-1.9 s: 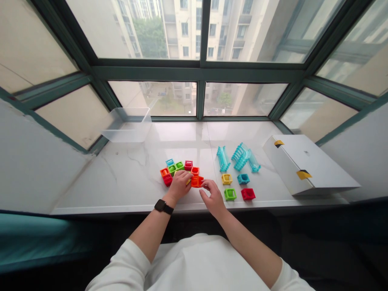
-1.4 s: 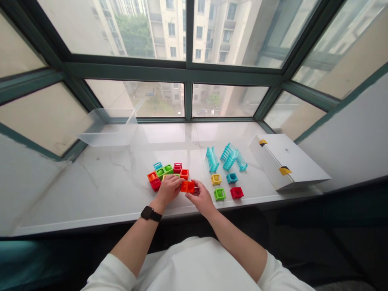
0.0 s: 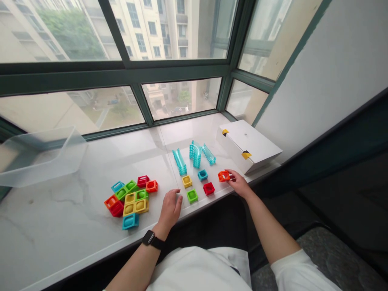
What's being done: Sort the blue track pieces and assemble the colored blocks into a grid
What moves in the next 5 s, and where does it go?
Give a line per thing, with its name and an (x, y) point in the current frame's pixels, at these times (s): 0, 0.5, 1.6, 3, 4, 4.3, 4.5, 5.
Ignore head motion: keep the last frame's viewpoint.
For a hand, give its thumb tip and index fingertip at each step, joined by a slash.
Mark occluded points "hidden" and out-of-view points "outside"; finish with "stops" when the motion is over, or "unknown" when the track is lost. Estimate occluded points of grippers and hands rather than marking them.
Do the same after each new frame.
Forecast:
left hand: (181, 197)/(181, 192) (181, 197)/(182, 193) (168, 200)/(171, 194) (146, 202)/(148, 197) (149, 201)/(142, 191) (149, 201)/(142, 191) (149, 200)/(142, 191) (149, 201)/(145, 188)
right hand: (227, 179)/(225, 170) (228, 180)/(222, 170) (225, 180)/(224, 169) (201, 175)/(196, 170) (157, 198)/(153, 188) (159, 199)/(154, 188) (159, 199)/(153, 189) (158, 198)/(155, 193)

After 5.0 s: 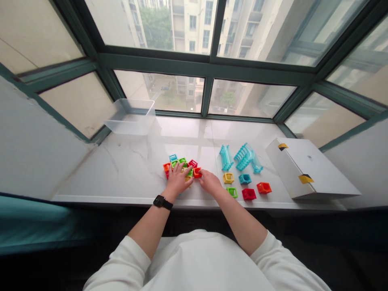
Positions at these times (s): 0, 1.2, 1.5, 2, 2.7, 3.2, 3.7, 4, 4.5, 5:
orange cube block: (197, 173) (205, 175) (200, 180) (196, 183) (207, 185) (224, 188) (274, 182) (276, 183) (270, 184) (270, 184)
left hand: (192, 178)/(192, 167) (187, 174)/(187, 169) (193, 185)/(192, 178) (190, 182)/(189, 178) (201, 182)/(200, 179) (213, 188)/(214, 185) (208, 188)/(208, 188) stops
right hand: (200, 179)/(198, 174) (210, 180)/(208, 177) (209, 186)/(204, 184) (204, 192)/(201, 181) (210, 189)/(209, 175) (224, 194)/(224, 181) (269, 188)/(271, 178) (274, 187)/(275, 179) (269, 189)/(269, 181) (268, 190)/(267, 181)

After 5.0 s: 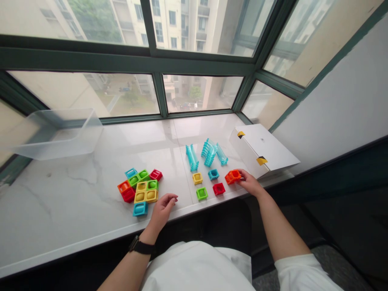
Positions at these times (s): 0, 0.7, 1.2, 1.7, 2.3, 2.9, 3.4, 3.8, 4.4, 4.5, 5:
green cube block: (152, 185) (152, 185) (152, 185) (152, 185) (152, 185) (154, 187) (160, 186) (158, 185) (160, 188) (160, 190) (149, 208)
left hand: (176, 199)/(178, 198) (175, 199)/(177, 198) (174, 203)/(176, 202) (118, 205)/(125, 204) (135, 194)/(133, 186) (153, 192)/(147, 182) (153, 193)/(150, 183) (153, 193)/(150, 183) (140, 193)/(140, 185) (137, 197)/(139, 189) (141, 217)/(145, 202)
right hand: (235, 181)/(234, 172) (235, 179)/(233, 169) (240, 182)/(240, 166) (235, 174)/(237, 161) (162, 193)/(156, 186) (160, 191)/(156, 189) (165, 188)/(162, 187) (163, 189)/(162, 187) (165, 192)/(166, 190) (166, 194)/(167, 192) (157, 212)/(162, 205)

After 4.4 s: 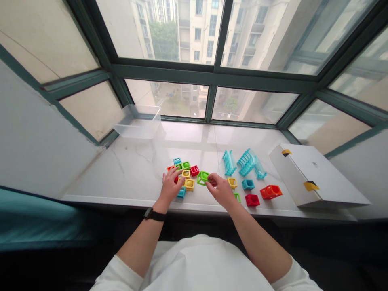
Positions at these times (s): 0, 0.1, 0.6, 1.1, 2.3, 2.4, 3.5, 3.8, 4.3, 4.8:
green cube block: (203, 178) (204, 179) (198, 188) (202, 189) (206, 190) (204, 190) (209, 189) (215, 190) (228, 191) (233, 191)
left hand: (184, 178)/(185, 172) (185, 179)/(185, 173) (192, 193)/(193, 184) (202, 197)/(206, 190) (201, 195)/(202, 193) (201, 195)/(203, 194) (208, 200)/(204, 183) (212, 199)/(210, 188) (226, 199)/(223, 189) (229, 200)/(228, 189)
right hand: (207, 183)/(207, 182) (208, 184)/(209, 183) (205, 194)/(206, 191) (211, 190)/(210, 187) (204, 201)/(209, 189) (204, 201)/(208, 189) (214, 196)/(214, 192) (232, 195)/(232, 190) (245, 202)/(243, 192) (240, 202)/(237, 192)

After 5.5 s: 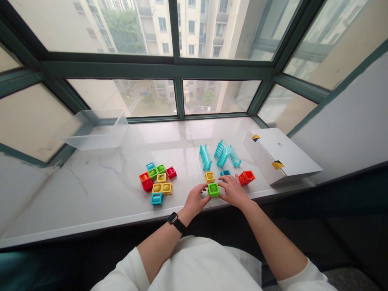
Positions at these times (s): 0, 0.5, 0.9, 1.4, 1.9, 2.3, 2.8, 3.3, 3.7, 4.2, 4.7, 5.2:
yellow cube block: (167, 188) (167, 188) (167, 188) (167, 188) (167, 188) (167, 188) (167, 188) (167, 188) (166, 190) (166, 189) (168, 189) (175, 188)
left hand: (210, 197)/(210, 185) (211, 198)/(211, 186) (211, 198)/(211, 187) (208, 197)/(210, 186) (170, 188)/(174, 185) (155, 189)/(159, 185) (154, 191)/(156, 186) (152, 188)/(154, 183) (155, 184)/(156, 178) (158, 187)/(163, 180) stops
right hand: (220, 194)/(216, 186) (219, 194)/(217, 187) (220, 195)/(217, 186) (220, 195)/(217, 186) (222, 193)/(220, 186) (224, 192)/(221, 180) (190, 186)/(187, 183) (173, 196)/(167, 188) (174, 195)/(168, 187) (173, 194)/(167, 187) (173, 193)/(171, 190) (179, 194)/(180, 193)

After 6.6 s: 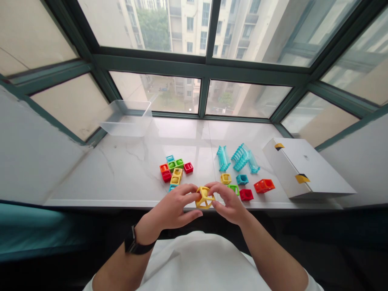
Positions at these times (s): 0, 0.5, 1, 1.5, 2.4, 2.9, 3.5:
yellow cube block: (204, 197) (203, 194) (203, 191) (219, 184) (233, 172) (228, 175) (227, 176)
left hand: (200, 211)/(204, 202) (198, 202)/(203, 200) (196, 187)/(198, 187) (217, 194)/(215, 179) (220, 179)/(217, 171) (224, 182)/(219, 172) (224, 182)/(221, 171)
right hand: (212, 202)/(209, 197) (209, 201)/(208, 193) (208, 199)/(206, 183) (221, 192)/(224, 181) (235, 178)/(234, 170) (231, 179)/(229, 170) (231, 180)/(229, 172)

